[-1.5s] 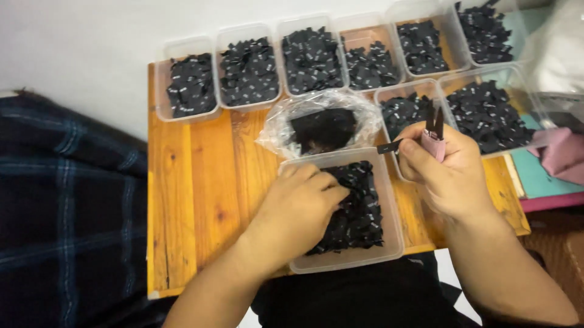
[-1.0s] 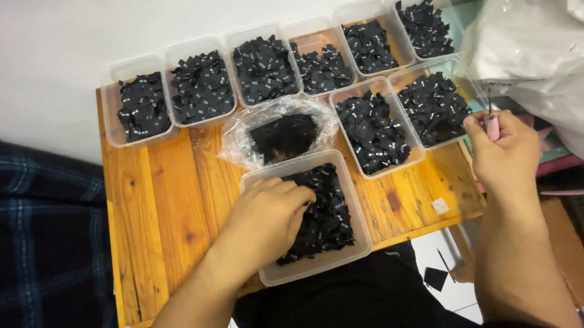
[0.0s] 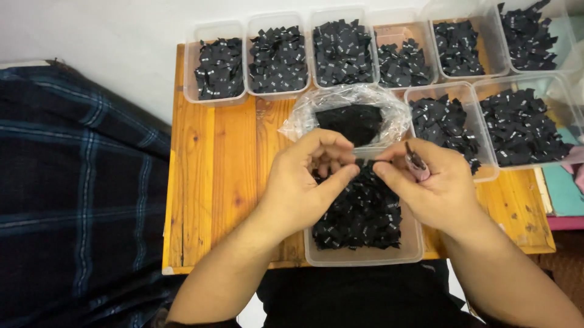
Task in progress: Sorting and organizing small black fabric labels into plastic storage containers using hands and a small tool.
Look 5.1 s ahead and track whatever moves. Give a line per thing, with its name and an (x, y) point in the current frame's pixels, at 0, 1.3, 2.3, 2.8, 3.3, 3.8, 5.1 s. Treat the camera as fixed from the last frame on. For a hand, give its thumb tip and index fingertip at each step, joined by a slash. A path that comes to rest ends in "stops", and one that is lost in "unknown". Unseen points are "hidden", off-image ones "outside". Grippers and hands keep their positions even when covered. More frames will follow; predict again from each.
pink-handled thread snips: (416, 164) (422, 141) (461, 130) (566, 117) outside (543, 52) (408, 155)
small black fabric label: (365, 164) (370, 160) (403, 144) hidden hidden hidden hidden
left hand: (354, 167)/(351, 145) (353, 167)/(363, 164) (322, 188)/(328, 198) (341, 182)/(342, 182) (358, 182)/(364, 175) (360, 181)/(365, 176) (343, 157)/(355, 136)
right hand: (382, 161)/(385, 159) (382, 143)/(384, 145) (420, 134)/(422, 141) (522, 109)/(523, 118) (562, 51)/(561, 59) (497, 61)/(491, 60) (378, 157)/(378, 156)

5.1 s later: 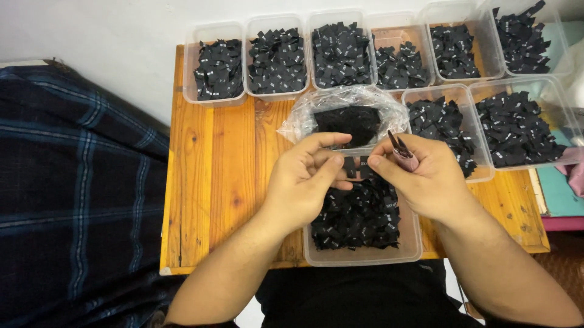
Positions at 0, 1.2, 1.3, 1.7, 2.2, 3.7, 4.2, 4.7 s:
pink-handled thread snips: (404, 156) (406, 93) (405, 89) (384, 49) hidden (405, 167) (406, 167) (402, 165)
small black fabric label: (364, 167) (367, 105) (366, 102) hidden hidden hidden hidden hidden
small black fabric label: (349, 167) (342, 163) (343, 161) (344, 159) (357, 162) (359, 158) (360, 163) (356, 160)
left hand: (341, 158)/(353, 137) (344, 162)/(351, 160) (344, 163)/(351, 161) (349, 163)/(349, 147) (355, 167)/(350, 137) (351, 156)/(348, 147) (354, 162)/(350, 144) (361, 167)/(353, 158)
right hand: (375, 157)/(375, 157) (376, 94)/(379, 108) (375, 91)/(377, 105) (369, 56)/(375, 64) (472, 262)/(481, 269) (366, 164)/(371, 158) (366, 170)/(372, 166) (363, 165)/(366, 160)

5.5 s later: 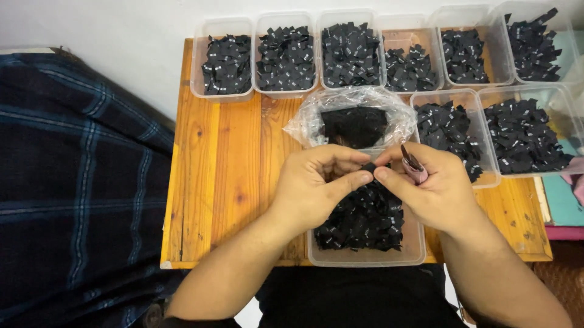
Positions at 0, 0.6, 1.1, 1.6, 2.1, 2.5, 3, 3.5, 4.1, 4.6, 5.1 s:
pink-handled thread snips: (413, 167) (401, 165) (382, 169) stops
small black fabric label: (370, 169) (360, 158) (359, 157) (362, 161) (363, 161) (363, 160) (361, 158) (363, 159) stops
left hand: (371, 177)/(368, 155) (357, 160)/(357, 152) (356, 159)/(356, 153) (359, 160)/(360, 153) (359, 160)/(358, 154) (359, 159)/(359, 154) (358, 159)/(359, 154) (360, 159)/(360, 153) (361, 161)/(361, 155) stops
right hand: (379, 169)/(379, 161) (396, 166)/(377, 163) (383, 168)/(372, 174) (383, 165)/(371, 175) stops

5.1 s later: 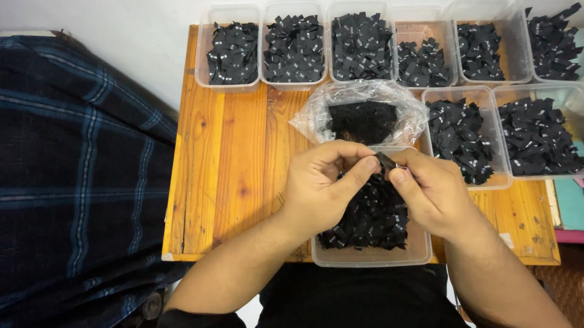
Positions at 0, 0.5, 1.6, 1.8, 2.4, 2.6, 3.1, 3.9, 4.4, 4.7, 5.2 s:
pink-handled thread snips: (395, 166) (395, 167) (394, 167) (394, 166) (393, 165) (390, 163) (383, 146) (423, 150) (408, 138) (408, 132) (415, 133)
small black fabric label: (379, 157) (379, 159) (376, 156) (376, 156) (378, 159) (377, 157) (372, 139) (378, 139) (370, 139) (373, 135) (382, 140)
left hand: (375, 160)/(377, 154) (376, 161)/(378, 157) (371, 158)/(374, 153) (372, 157)/(375, 152) (375, 160)/(377, 157) (372, 158)/(374, 153) (368, 138)/(369, 135) (371, 139)/(370, 130) (361, 135)/(357, 120) (367, 131)/(364, 114) (374, 137)/(377, 127)
right hand: (396, 161)/(383, 174) (396, 162)/(383, 175) (397, 164)/(386, 178) (397, 163)/(386, 176) (394, 162)/(383, 175) (393, 160)/(385, 174) (392, 146)/(387, 169) (391, 158)/(396, 145) (381, 145)/(379, 135) (381, 138)/(379, 132) (395, 136)/(390, 131)

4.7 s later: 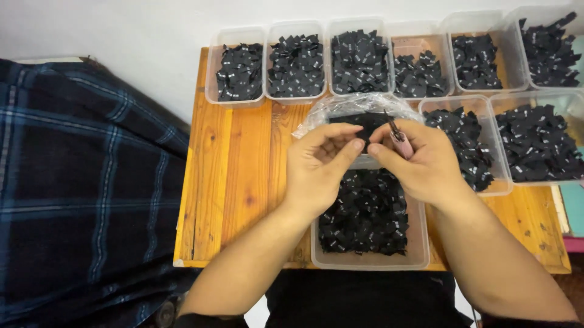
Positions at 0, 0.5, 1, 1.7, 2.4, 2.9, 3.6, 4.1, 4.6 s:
pink-handled thread snips: (400, 139) (407, 140) (412, 136) (412, 137) (382, 142) stops
small black fabric label: (366, 144) (375, 148) (379, 139) (374, 140) (360, 133) stops
left hand: (359, 140)/(356, 125) (366, 146)/(369, 136) (376, 142)/(376, 133) (363, 134)/(363, 129) (351, 130)/(354, 126) (354, 132)/(356, 128) stops
right hand: (375, 146)/(373, 141) (388, 144)/(383, 139) (386, 142)/(388, 136) (387, 137)/(382, 131) (382, 142)/(376, 146) stops

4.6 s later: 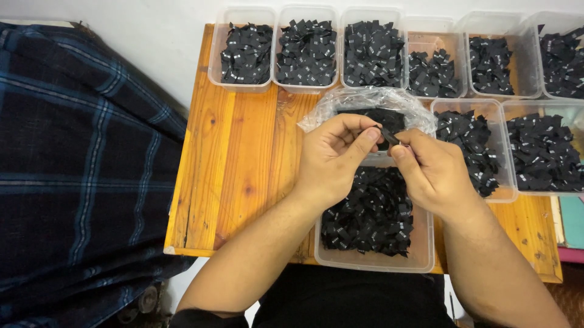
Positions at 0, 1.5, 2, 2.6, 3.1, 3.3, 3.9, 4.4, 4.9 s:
pink-handled thread snips: (399, 143) (399, 144) (400, 144) (412, 140) (458, 142) (534, 140) outside outside (533, 189)
small black fabric label: (381, 131) (384, 135) (384, 135) (385, 131) (411, 141) hidden hidden hidden hidden
left hand: (374, 129)/(377, 125) (379, 133)/(381, 127) (379, 136)/(381, 129) (379, 136)/(383, 119) (396, 148)/(396, 141) (400, 156)/(387, 169) (388, 167)/(399, 160) (360, 185)/(375, 182) (346, 176)/(357, 182)
right hand: (402, 140)/(391, 148) (402, 141)/(392, 150) (401, 141)/(392, 151) (401, 146)/(397, 137) (432, 132)/(433, 137) (504, 127)/(507, 131) (568, 157)/outside (561, 160)/(576, 138) (567, 171)/(575, 147)

